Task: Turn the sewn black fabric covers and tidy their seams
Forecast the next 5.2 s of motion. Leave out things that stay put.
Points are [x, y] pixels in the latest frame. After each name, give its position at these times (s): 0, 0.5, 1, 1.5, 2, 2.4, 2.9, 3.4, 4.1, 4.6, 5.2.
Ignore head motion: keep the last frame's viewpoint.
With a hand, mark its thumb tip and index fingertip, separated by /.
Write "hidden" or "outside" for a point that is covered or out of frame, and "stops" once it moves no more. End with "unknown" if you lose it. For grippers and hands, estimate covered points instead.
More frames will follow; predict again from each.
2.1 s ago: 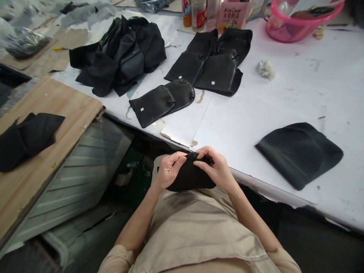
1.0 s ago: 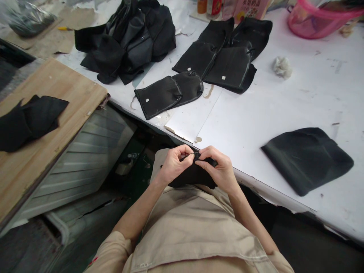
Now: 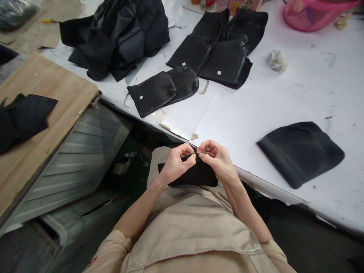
black fabric cover with diamond stitching: [192, 173] [193, 173] [193, 171] [193, 171] [193, 172] [194, 171] [194, 171] [196, 167] [193, 165] [185, 165] [185, 162]
left hand: [195, 156]/[193, 159] [196, 154]/[193, 158] [195, 150]/[192, 157] [200, 157]/[194, 158] [203, 157]/[193, 159] [201, 161]/[189, 161] [201, 160]/[191, 163] [180, 160]/[165, 167] [196, 153]/[192, 161] [179, 145]/[175, 155] [169, 143]/[168, 152]
right hand: [199, 155]/[201, 151] [199, 153]/[201, 151] [200, 159]/[201, 159] [201, 156]/[204, 157] [200, 154]/[200, 157] [204, 151]/[205, 158] [205, 152]/[206, 159] [220, 145]/[220, 153] [201, 151]/[204, 151] [199, 154]/[204, 156] [204, 150]/[208, 159]

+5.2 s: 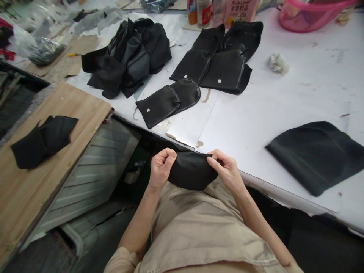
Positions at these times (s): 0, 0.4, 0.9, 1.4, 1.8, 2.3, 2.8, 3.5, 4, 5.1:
left hand: [174, 153]/[174, 161] [173, 153]/[172, 162] [176, 156]/[169, 163] [171, 155]/[164, 162] [171, 155]/[165, 162] [171, 155]/[165, 163] [171, 157]/[175, 152] [194, 160]/[195, 161] [198, 161]/[195, 165] [199, 155]/[196, 163]
right hand: [209, 158]/[214, 166] [207, 157]/[213, 165] [201, 157]/[208, 163] [204, 159]/[207, 160] [207, 155]/[209, 159] [207, 154]/[208, 160] [207, 154]/[209, 159] [202, 155]/[205, 159] [206, 153]/[205, 163] [200, 167]/[209, 168]

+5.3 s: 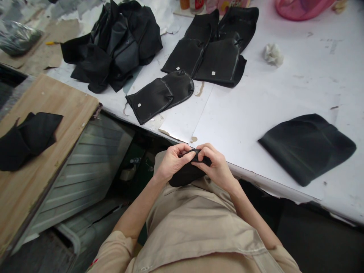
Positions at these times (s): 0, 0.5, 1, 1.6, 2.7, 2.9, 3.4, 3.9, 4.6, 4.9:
black fabric cover with diamond stitching: [187, 171] [190, 171] [192, 172] [191, 173] [192, 170] stops
left hand: [195, 153]/[192, 156] [196, 154]/[192, 157] [198, 156]/[192, 159] [198, 155]/[195, 157] [199, 159]/[193, 157] [200, 158]/[193, 156] [201, 156]/[193, 156] [202, 159]/[196, 157] [204, 159]/[196, 159] [203, 156]/[201, 159]
right hand: [194, 162]/[201, 163] [196, 155]/[202, 159] [201, 157]/[202, 148] [198, 165]/[203, 161] [205, 152]/[207, 155] [205, 152]/[207, 155] [201, 154]/[203, 152] [205, 157]/[203, 154] [204, 157]/[205, 158] [205, 159]/[207, 155]

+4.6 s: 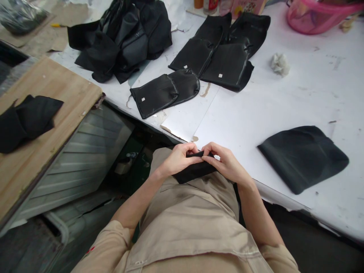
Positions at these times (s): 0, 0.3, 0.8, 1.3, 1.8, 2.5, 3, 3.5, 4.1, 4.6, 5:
black fabric cover with diamond stitching: [194, 169] [194, 168] [195, 168] [195, 168] [194, 166] [191, 165] [192, 167] [192, 168] [186, 161] [193, 163] [189, 166]
left hand: [204, 159]/[197, 159] [204, 156]/[202, 158] [203, 156]/[200, 158] [204, 155]/[202, 157] [201, 152]/[190, 156] [183, 147]/[177, 156] [187, 151]/[183, 159] [190, 153]/[185, 159] [170, 141]/[168, 151] [166, 144]/[162, 155] [196, 152]/[190, 154]
right hand: [205, 157]/[206, 158] [206, 159]/[208, 155] [203, 160]/[208, 160] [207, 154]/[209, 157] [201, 156]/[204, 157] [199, 154]/[205, 160] [194, 152]/[198, 157] [192, 155]/[194, 156] [209, 148]/[212, 147] [224, 139]/[223, 151] [201, 140]/[208, 155]

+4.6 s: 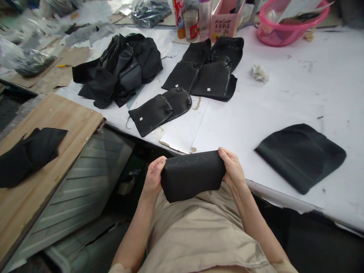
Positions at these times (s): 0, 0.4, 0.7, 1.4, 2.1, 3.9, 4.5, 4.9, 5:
black fabric cover with diamond stitching: [192, 175] [186, 181] [195, 178] [170, 178] [164, 156] outside stops
black fabric cover: [301, 156] [301, 156] [301, 156] [301, 156] [301, 156] [300, 153] [207, 156] [200, 162] [198, 163]
left hand: [165, 159]/[162, 170] [194, 163]/[189, 166] [185, 162]/[175, 171] [151, 160]/[164, 153] [172, 162]/[173, 175] [127, 152]/[132, 152] [189, 158]/[191, 155] [182, 162]/[185, 158] [179, 161]/[182, 157]
right hand: [219, 148]/[220, 159] [197, 152]/[206, 165] [214, 142]/[224, 156] [200, 162]/[198, 159] [200, 152]/[199, 148] [259, 143]/[258, 145] [184, 180]/[185, 174] [210, 139]/[213, 131] [209, 140]/[209, 140]

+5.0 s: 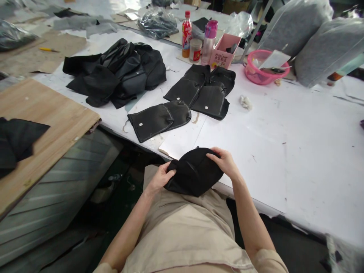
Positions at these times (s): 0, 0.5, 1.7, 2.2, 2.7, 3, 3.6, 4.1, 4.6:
black fabric cover: [194, 172] [181, 169] [185, 156] [191, 170] [185, 170] [184, 174] [185, 178] stops
left hand: [177, 170]/[180, 166] [147, 168]/[151, 171] [165, 162]/[166, 158] [165, 158]/[160, 153] [164, 161]/[165, 158] [164, 163]/[163, 161] [164, 166]/[163, 166] [158, 164]/[161, 173] [158, 164]/[162, 172]
right hand: [207, 154]/[206, 153] [223, 155]/[224, 146] [214, 155]/[215, 156] [206, 163]/[208, 161] [212, 162]/[209, 152] [214, 181]/[206, 154] [203, 160]/[205, 163] stops

